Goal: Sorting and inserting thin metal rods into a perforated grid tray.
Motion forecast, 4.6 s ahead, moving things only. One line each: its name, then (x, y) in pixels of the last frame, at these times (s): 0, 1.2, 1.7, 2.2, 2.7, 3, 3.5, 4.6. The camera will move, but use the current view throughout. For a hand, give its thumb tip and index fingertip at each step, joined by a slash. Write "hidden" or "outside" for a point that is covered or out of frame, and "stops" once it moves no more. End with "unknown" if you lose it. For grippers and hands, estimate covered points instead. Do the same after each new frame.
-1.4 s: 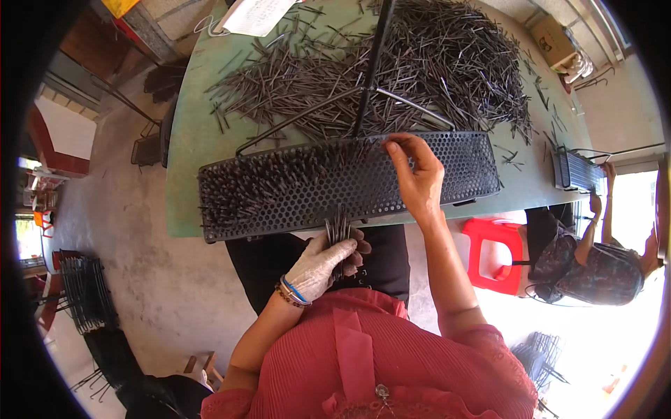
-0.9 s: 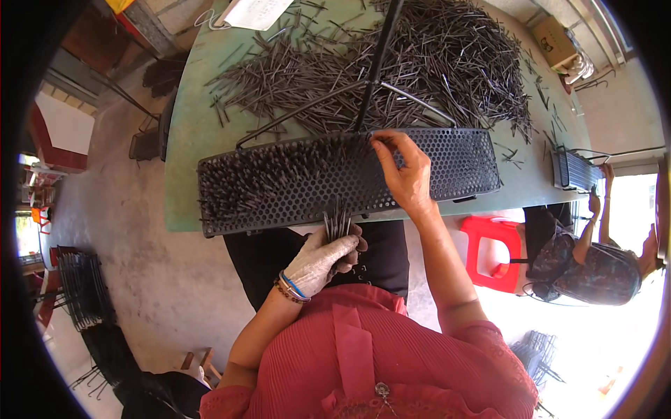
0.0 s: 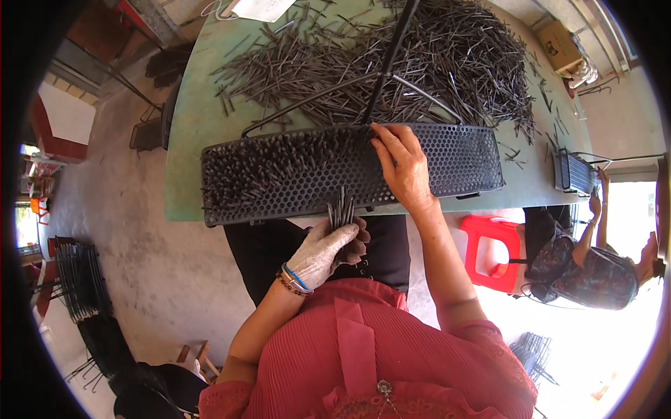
left hand: (353, 226)/(361, 223) (348, 219)/(358, 219) (346, 224)/(355, 221) (345, 224)/(357, 223) (347, 225)/(359, 221) (346, 227)/(358, 223) (341, 221)/(351, 221) (339, 222)/(350, 221)
right hand: (377, 143)/(376, 126) (359, 197)/(356, 193) (405, 153)/(397, 144) (383, 130)/(380, 121) (367, 145)/(367, 129) (371, 151)/(371, 139) (367, 146)/(366, 134) (367, 135)/(366, 123)

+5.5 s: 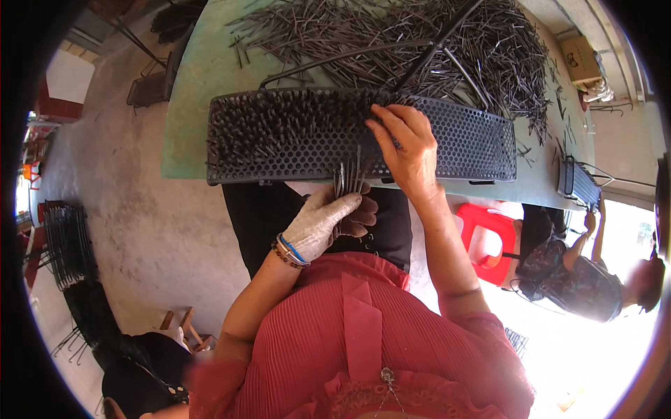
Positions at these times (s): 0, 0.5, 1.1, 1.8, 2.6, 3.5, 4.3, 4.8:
small bundle of thin dark metal rods: (348, 183) (351, 189) (333, 187) (334, 188) (338, 187) (334, 189) (323, 187) (324, 186)
left hand: (355, 195)/(365, 191) (359, 202)/(368, 195) (344, 191)/(359, 189) (345, 192)/(359, 189) (348, 194)/(363, 194) (341, 195)/(358, 193) (334, 196)/(349, 194) (334, 195)/(350, 192)
right hand: (376, 124)/(379, 109) (364, 156)/(360, 156) (392, 105)/(399, 95) (370, 119)/(373, 106) (371, 126)/(371, 104) (344, 173)/(348, 156) (338, 125)/(340, 109) (332, 133)/(330, 119)

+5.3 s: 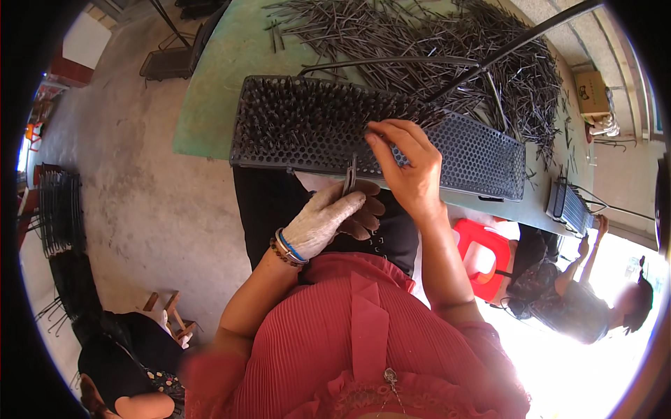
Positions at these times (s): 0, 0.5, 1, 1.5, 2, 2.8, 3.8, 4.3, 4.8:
small bundle of thin dark metal rods: (349, 180) (395, 133) (376, 168) (357, 175) (361, 174) (358, 176) (388, 190) (376, 207) (391, 200)
left hand: (360, 193)/(373, 192) (367, 193)/(377, 192) (363, 187)/(368, 179) (356, 194)/(363, 196) (366, 193)/(372, 194) (364, 195)/(371, 197) (375, 206)/(368, 194) (369, 225)/(366, 226) (347, 215)/(344, 205)
right hand: (368, 142)/(373, 125) (399, 129)/(398, 117) (384, 154)/(381, 140) (386, 119)/(396, 103) (387, 121)/(397, 108) (382, 136)/(377, 123) (393, 198)/(396, 186) (393, 195)/(380, 184) (408, 192)/(400, 180)

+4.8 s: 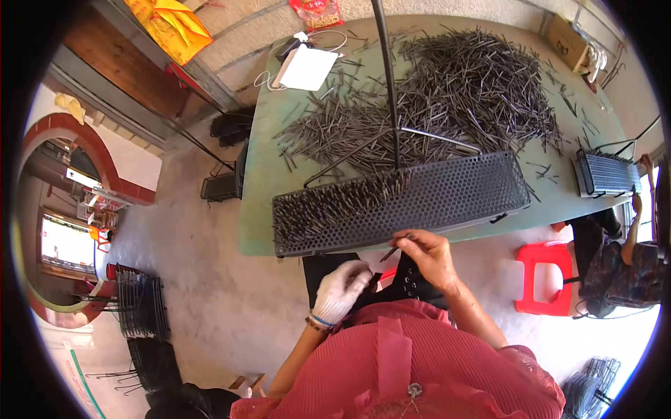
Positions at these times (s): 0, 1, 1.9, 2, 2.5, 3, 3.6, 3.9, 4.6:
thin dark metal rod: hidden hidden hidden hidden hidden hidden (369, 197) (402, 190) (400, 180)
left hand: (364, 273)/(365, 267) (273, 232)/(267, 225) (270, 226)/(269, 216) (270, 227)/(269, 217) unknown
right hand: (401, 242)/(394, 235) (373, 200)/(371, 188) (371, 215)/(363, 200) (370, 215)/(362, 201) (374, 202)/(369, 193) (373, 208)/(367, 196) (378, 193)/(372, 183) (421, 180)/(419, 171) (408, 183)/(408, 175)

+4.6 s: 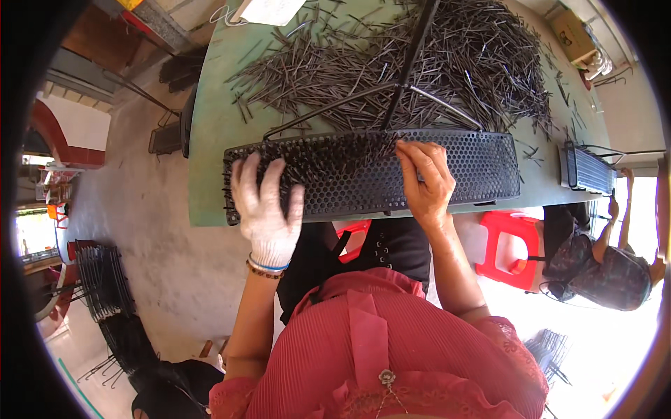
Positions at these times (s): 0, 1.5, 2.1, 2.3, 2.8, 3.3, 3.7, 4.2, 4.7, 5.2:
left hand: (297, 186)/(278, 163) (229, 189)/(228, 178) (224, 189)/(225, 177) (222, 191)/(224, 179) (247, 108)/(232, 89) (272, 73)/(242, 79) (314, 69)/(282, 50) (313, 122)/(320, 57) (309, 94)/(318, 45) (290, 89)/(285, 70)
right hand: (399, 153)/(402, 144) (364, 164)/(364, 157) (369, 169)/(372, 162) (407, 177)/(408, 169) (461, 173)/(463, 167) (447, 179)/(452, 173) stops

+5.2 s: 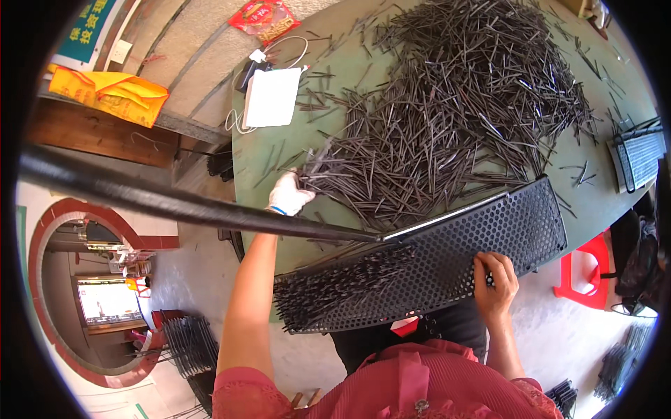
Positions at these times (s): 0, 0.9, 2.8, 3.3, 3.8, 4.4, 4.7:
large handful of thin dark metal rods: hidden hidden (309, 154) (275, 179) (263, 307) (324, 315) (290, 260)
left hand: (314, 193)/(304, 173) (338, 201)/(300, 160) (325, 161)/(314, 145) (286, 179)/(288, 168) (274, 321)/(279, 285) (320, 317)/(346, 321) (275, 249)/(296, 237)

